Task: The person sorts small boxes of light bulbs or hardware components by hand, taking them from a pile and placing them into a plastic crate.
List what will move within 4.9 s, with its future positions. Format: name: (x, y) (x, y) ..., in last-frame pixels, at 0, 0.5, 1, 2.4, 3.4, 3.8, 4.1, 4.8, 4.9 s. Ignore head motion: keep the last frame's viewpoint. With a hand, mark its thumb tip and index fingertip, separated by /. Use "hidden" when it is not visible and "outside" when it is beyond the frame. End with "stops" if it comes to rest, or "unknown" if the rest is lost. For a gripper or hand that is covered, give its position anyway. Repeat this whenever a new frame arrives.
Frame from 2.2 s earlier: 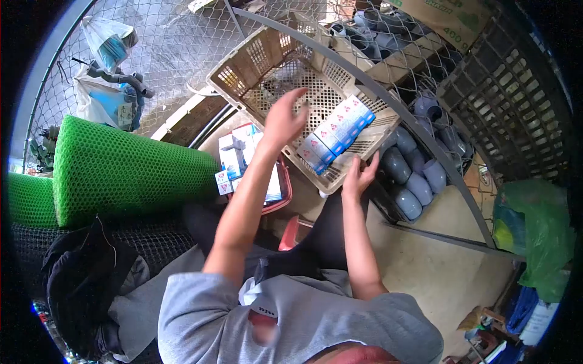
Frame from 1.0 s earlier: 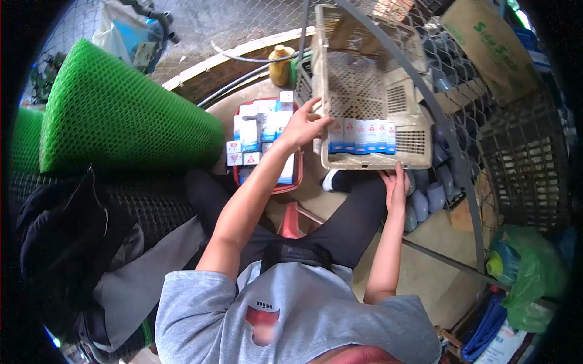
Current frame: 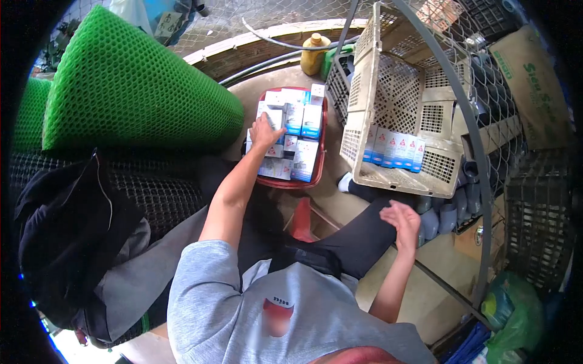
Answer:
beige plastic crate: (405, 105) (405, 105) (405, 105) (371, 108) (403, 110) stops
small white and blue box: (274, 118) (275, 151) (310, 196) (338, 154) (351, 142) stops
small white and blue box: (317, 94) (317, 94) (317, 94) (317, 94) (317, 94) (317, 94) (320, 92) (353, 59) (378, 65)
left hand: (283, 129)/(264, 113) (275, 156)/(259, 142) (287, 196)/(290, 164) (323, 175)/(320, 159) (279, 118)/(265, 107) (292, 95)/(288, 77) (317, 98)/(326, 81) (338, 73)/(342, 36) (362, 81)/(383, 52)
right hand: (397, 204)/(391, 204) (322, 191)/(326, 169) (312, 228)/(331, 186) (347, 155)/(345, 137) (395, 193)/(409, 178) stops

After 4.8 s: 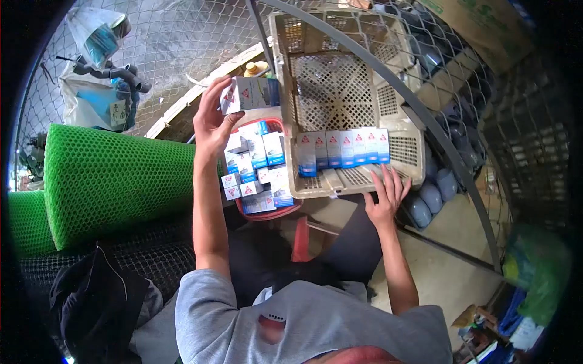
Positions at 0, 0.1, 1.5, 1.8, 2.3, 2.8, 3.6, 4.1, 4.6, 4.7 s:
small white and blue box: (306, 155) (306, 155) (306, 155) (306, 155) (308, 164) (315, 161) (333, 171) (321, 166) (233, 212) (245, 210)
small white and blue box: (248, 94) (260, 93) (328, 160) (324, 159) (328, 159) (351, 169) (354, 169) (335, 157) (248, 228) (255, 228)
left hand: (243, 113)/(228, 80) (258, 113)/(255, 79) (326, 152)/(322, 135) (315, 158)/(317, 129) (316, 160)/(323, 139) (322, 161)/(333, 133) (329, 181)/(366, 164) (326, 167)/(345, 145) (231, 222)/(230, 215) (245, 217)/(241, 212)

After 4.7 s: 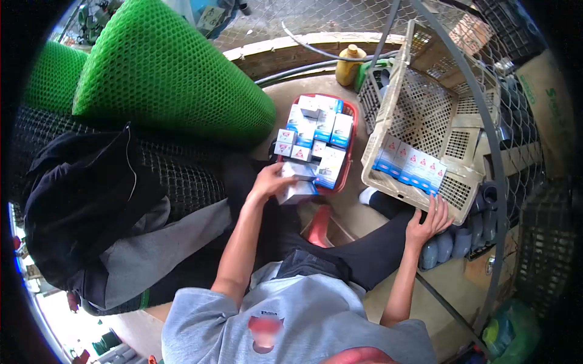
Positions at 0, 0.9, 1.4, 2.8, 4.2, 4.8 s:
small white and blue box: (319, 148) (319, 148) (319, 148) (319, 148) (291, 136) (311, 144)
left hand: (295, 176)/(291, 171) (285, 152)/(287, 160) (297, 165)/(280, 166) (297, 147)/(283, 123) (271, 116)/(284, 107) (319, 139)/(308, 124)

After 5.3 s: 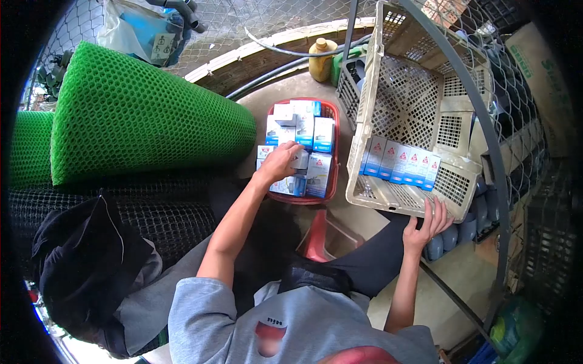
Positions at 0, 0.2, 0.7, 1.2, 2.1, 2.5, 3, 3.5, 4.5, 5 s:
beige plastic crate: (419, 116) (417, 118) (416, 115) (423, 117) (421, 133) (427, 139) (430, 138) (427, 141) (423, 138) (422, 137)
small white and blue box: (305, 129) (305, 129) (305, 129) (312, 135) (381, 152) (374, 156) (414, 158) (411, 171) (400, 168) (407, 171)
left hand: (293, 170)/(303, 147) (297, 166)/(305, 149) (309, 146)/(320, 109) (320, 163)/(280, 106) (358, 200)/(354, 174) (360, 201)/(356, 174) stops
right hand: (416, 212)/(428, 199) (415, 212)/(428, 199) (417, 213)/(427, 199) (414, 218)/(433, 198) (376, 159)/(399, 131) (371, 164)/(382, 135) (414, 165)/(420, 136) (404, 179)/(415, 154) (394, 170)/(405, 151) (401, 176)/(409, 154)

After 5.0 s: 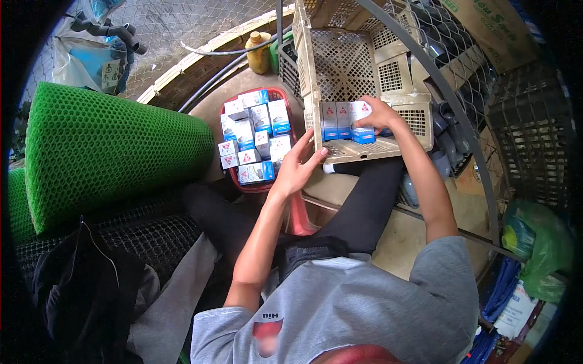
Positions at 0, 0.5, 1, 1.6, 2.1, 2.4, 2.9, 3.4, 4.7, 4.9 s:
small white and blue box: (256, 172) (256, 172) (256, 172) (256, 172) (256, 172) (256, 172) (256, 172) (256, 172) (245, 185) (244, 186)
small white and blue box: (362, 122) (363, 122) (361, 122) (360, 120) (379, 113) (378, 114) (373, 103) (305, 143) (267, 173) (268, 175)
left hand: (326, 152)/(312, 132) (326, 152)/(313, 130) (324, 153)/(313, 131) (322, 153)/(311, 131) (324, 154)/(313, 134) (322, 154)/(311, 136) (278, 180)/(274, 172) (246, 177)/(239, 165) (220, 180)/(231, 164) (233, 182)/(229, 165)
right hand: (356, 126)/(359, 105) (358, 126)/(362, 103) (356, 127)/(359, 106) (363, 125)/(374, 100) (382, 113)/(375, 102) (383, 115)/(376, 102) (382, 109)/(387, 87) (310, 161)/(326, 117) (275, 168)/(275, 150) (276, 172)/(275, 152)

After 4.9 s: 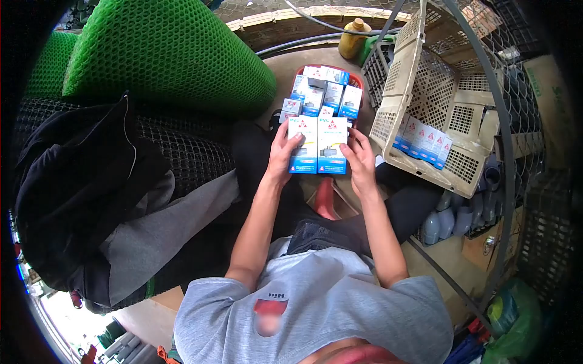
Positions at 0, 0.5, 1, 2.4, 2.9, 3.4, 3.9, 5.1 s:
small white and blue box: (303, 145) (303, 149) (306, 149) (305, 144) (304, 143) (288, 137) (292, 137) (308, 145)
small white and blue box: (332, 146) (333, 144) (330, 91) (333, 95) stops
small white and blue box: (337, 135) (337, 135) (337, 135) (337, 135) (337, 135) (337, 135) (337, 130) (333, 147)
left hand: (300, 135)/(299, 119) (312, 146)/(291, 127) (313, 147)/(294, 130) (310, 141)/(293, 125) (309, 141)/(293, 124) (291, 133)/(275, 128) (294, 131)/(275, 125) (313, 141)/(309, 127)
right hand: (344, 146)/(349, 129) (333, 144)/(343, 131) (333, 95)/(344, 87) (319, 72)/(325, 58) (326, 88)/(329, 71) (322, 130)/(331, 124) (322, 134)/(327, 119) (339, 132)/(332, 126)

